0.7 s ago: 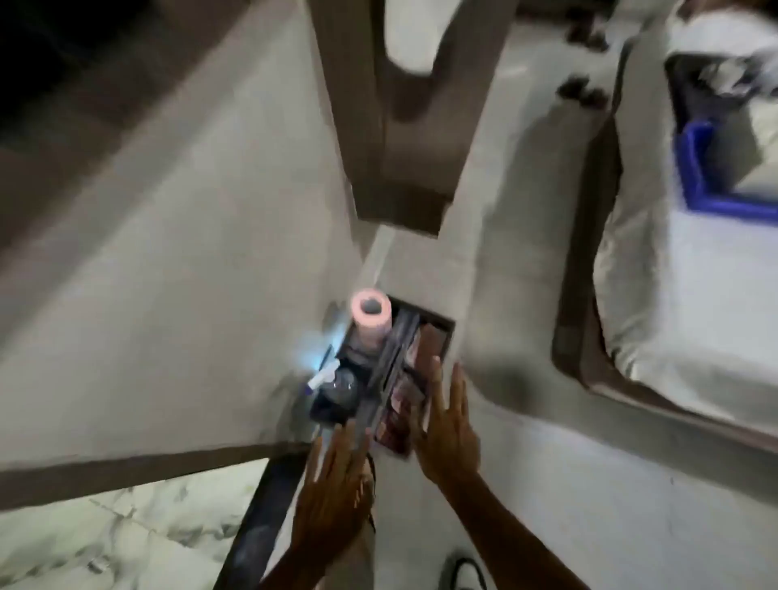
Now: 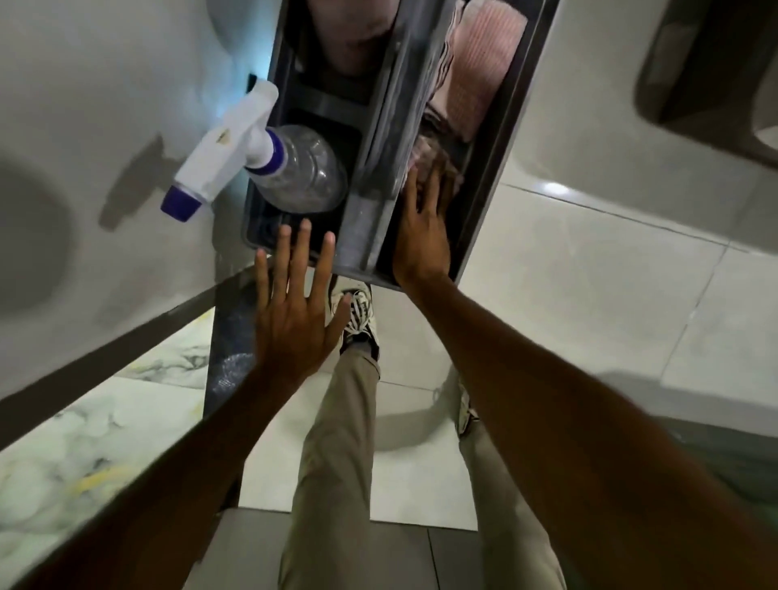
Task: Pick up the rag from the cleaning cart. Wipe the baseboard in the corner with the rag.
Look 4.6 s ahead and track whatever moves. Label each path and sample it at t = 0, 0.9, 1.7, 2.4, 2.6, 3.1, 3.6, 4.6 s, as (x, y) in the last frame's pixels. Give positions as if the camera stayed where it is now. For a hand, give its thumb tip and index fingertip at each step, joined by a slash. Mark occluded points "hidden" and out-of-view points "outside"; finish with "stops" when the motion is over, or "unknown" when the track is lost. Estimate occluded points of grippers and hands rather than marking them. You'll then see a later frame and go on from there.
pink and white striped rag: (430, 164) (266, 515) (232, 307) (211, 346) (266, 330) (274, 345) (261, 346) (231, 403)
left hand: (348, 288)/(320, 234) (288, 582)/(234, 552) (304, 392)/(278, 385) (293, 392)/(264, 389) (291, 393)/(264, 389) (284, 399)/(258, 398) (285, 399)/(259, 397) (289, 443)/(267, 445)
right hand: (404, 237)/(416, 165) (260, 520)/(251, 500) (243, 320)/(232, 300) (227, 358)/(207, 345) (284, 341)/(267, 329) (295, 353)/(275, 346) (282, 356)/(263, 345) (256, 408)/(234, 406)

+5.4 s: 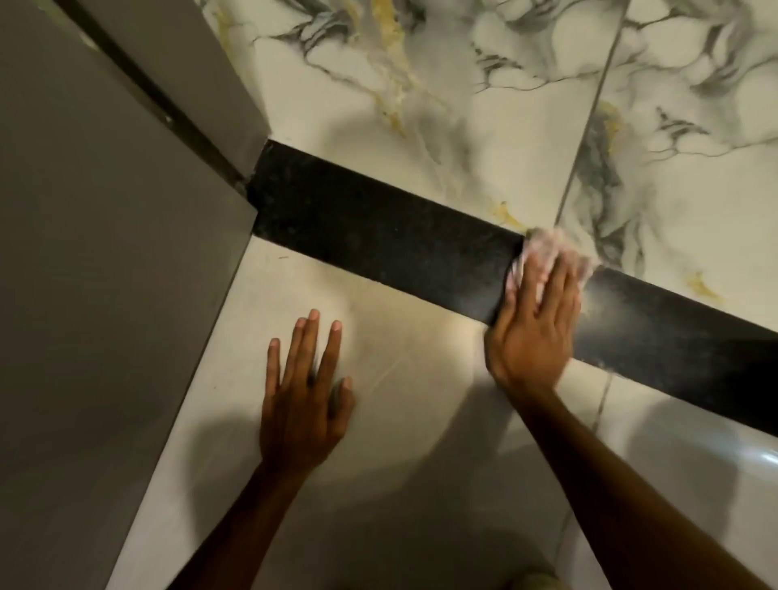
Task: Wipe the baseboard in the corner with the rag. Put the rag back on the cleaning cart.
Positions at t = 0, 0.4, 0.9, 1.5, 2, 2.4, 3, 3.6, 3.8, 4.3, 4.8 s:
pink and white striped rag: (550, 263) (410, 281) (317, 244) (433, 237) (559, 325) (630, 302) outside (718, 357) (772, 425) (684, 497) hidden
left hand: (345, 373)/(329, 322) (339, 378)/(312, 323) (333, 373)/(313, 325) (347, 375)/(327, 323) (434, 419)/(434, 358) (517, 428)/(523, 371) (566, 437)/(587, 382) (569, 431)/(583, 376) (572, 435)/(585, 377) (660, 516)/(639, 416) unknown
right hand: (514, 293)/(541, 256) (406, 330)/(400, 281) (326, 300)/(311, 249) (414, 283)/(421, 235) (531, 365)/(550, 323) (599, 335)/(625, 296) (746, 380)/outside (668, 380)/(711, 350) (720, 433)/(765, 414) (647, 552)/(673, 476) unknown

